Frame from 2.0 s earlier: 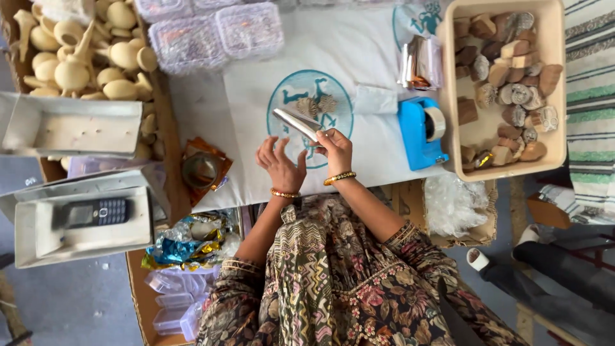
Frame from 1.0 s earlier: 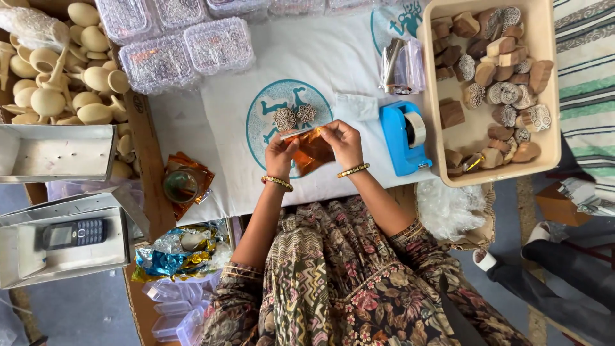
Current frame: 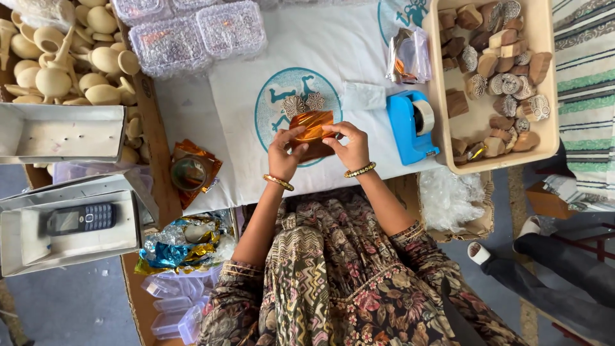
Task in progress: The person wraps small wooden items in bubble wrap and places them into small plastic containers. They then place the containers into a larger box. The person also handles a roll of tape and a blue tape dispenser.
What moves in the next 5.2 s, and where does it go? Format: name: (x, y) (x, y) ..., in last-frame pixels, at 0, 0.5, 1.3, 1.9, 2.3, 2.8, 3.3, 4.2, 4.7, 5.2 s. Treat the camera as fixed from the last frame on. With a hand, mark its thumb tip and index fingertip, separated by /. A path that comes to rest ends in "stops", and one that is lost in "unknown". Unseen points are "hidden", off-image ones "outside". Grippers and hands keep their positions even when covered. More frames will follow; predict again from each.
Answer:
orange foil sheet: (312, 134) (320, 133) (331, 147) (334, 149) (325, 147) (323, 150) (343, 137) (304, 168) stops
small clear plastic container with hinged lid: hidden hidden hidden hidden hidden hidden (232, 251) (305, 154) (297, 153) (298, 156)
left hand: (303, 145)/(302, 129) (267, 190)/(264, 185) (258, 274)/(241, 267) (272, 267)/(272, 258) (254, 296)/(255, 293) (239, 270)/(241, 271) (210, 260)/(208, 249) (292, 148)/(293, 141) (299, 186)/(302, 176) (315, 195)/(307, 176)
right hand: (324, 139)/(324, 126) (340, 131)/(345, 132) (342, 159)/(343, 157) (346, 158)/(348, 156) (338, 157)/(340, 155) (340, 153)/(343, 151) (359, 133)/(361, 133) (319, 175)/(316, 174) (318, 174)/(314, 174) (323, 168)/(309, 165)

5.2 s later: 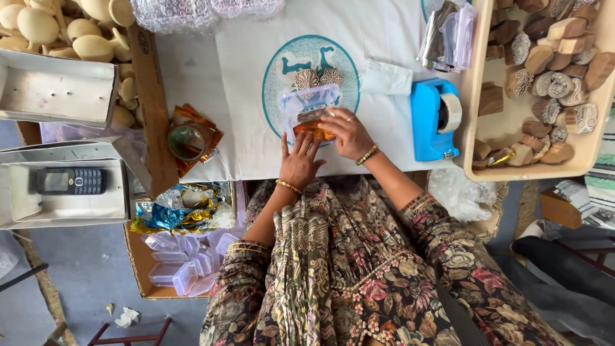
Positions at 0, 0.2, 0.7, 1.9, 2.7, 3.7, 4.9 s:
orange foil sheet: (311, 128) (311, 126) (314, 128) (311, 131) (314, 127) (312, 124) (307, 112)
small clear plastic container with hinged lid: (310, 114) (311, 114) (312, 115) (310, 116) (311, 115) (312, 110) (310, 99)
larger round carved wooden stamp: (307, 80) (307, 80) (307, 80) (307, 80) (307, 80) (307, 80) (316, 124)
smaller carved wooden stamp: (331, 78) (331, 78) (331, 78) (331, 78) (331, 78) (324, 122) hidden
left hand: (324, 161)/(317, 138) (325, 160)/(318, 137) (318, 152)/(310, 130) (298, 138)/(300, 118) (319, 149)/(310, 132) (320, 149)/(311, 130) (299, 140)/(304, 121)
right hand: (336, 132)/(321, 127) (329, 136)/(321, 123) (329, 136)/(327, 127) (321, 122)/(327, 120) (340, 112)/(336, 105) (329, 125)/(329, 108) (320, 131)/(322, 103)

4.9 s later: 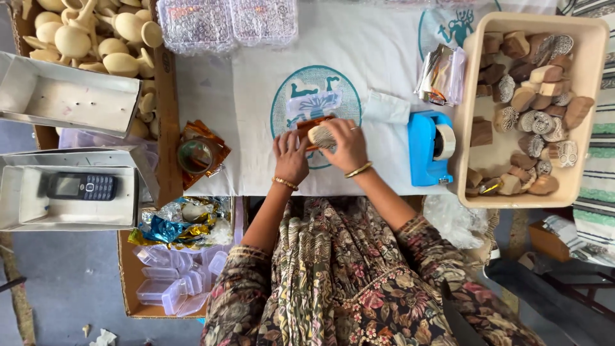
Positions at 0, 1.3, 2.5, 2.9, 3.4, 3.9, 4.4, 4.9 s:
orange foil sheet: (309, 130) (308, 134) (320, 141) (319, 132) (316, 130) (317, 129) (324, 126) (339, 116)
small clear plastic container with hinged lid: (313, 118) (314, 119) (320, 131) (317, 130) (314, 129) (315, 127) (323, 124) (338, 113)
larger round carved wooden stamp: (321, 136) (308, 131) (311, 135) (309, 130) (306, 129) (307, 129) (315, 125) (331, 114)
smaller carved wooden stamp: hidden hidden (331, 131) (329, 127) (326, 126) (327, 121) (335, 119) (350, 109)
left hand: (300, 155)/(306, 138) (303, 156)/(294, 130) (288, 141)/(298, 118) (297, 161)/(304, 146) (301, 149)/(297, 126) (305, 148)/(285, 122) (312, 141)/(296, 110) (318, 144)/(309, 117)
right hand: (321, 147)/(324, 122) (307, 147)/(318, 120) (351, 131)/(340, 113) (337, 155)/(335, 143) (326, 144)/(332, 121) (330, 136)/(339, 118) (333, 135)/(344, 117) (348, 124)/(352, 122)

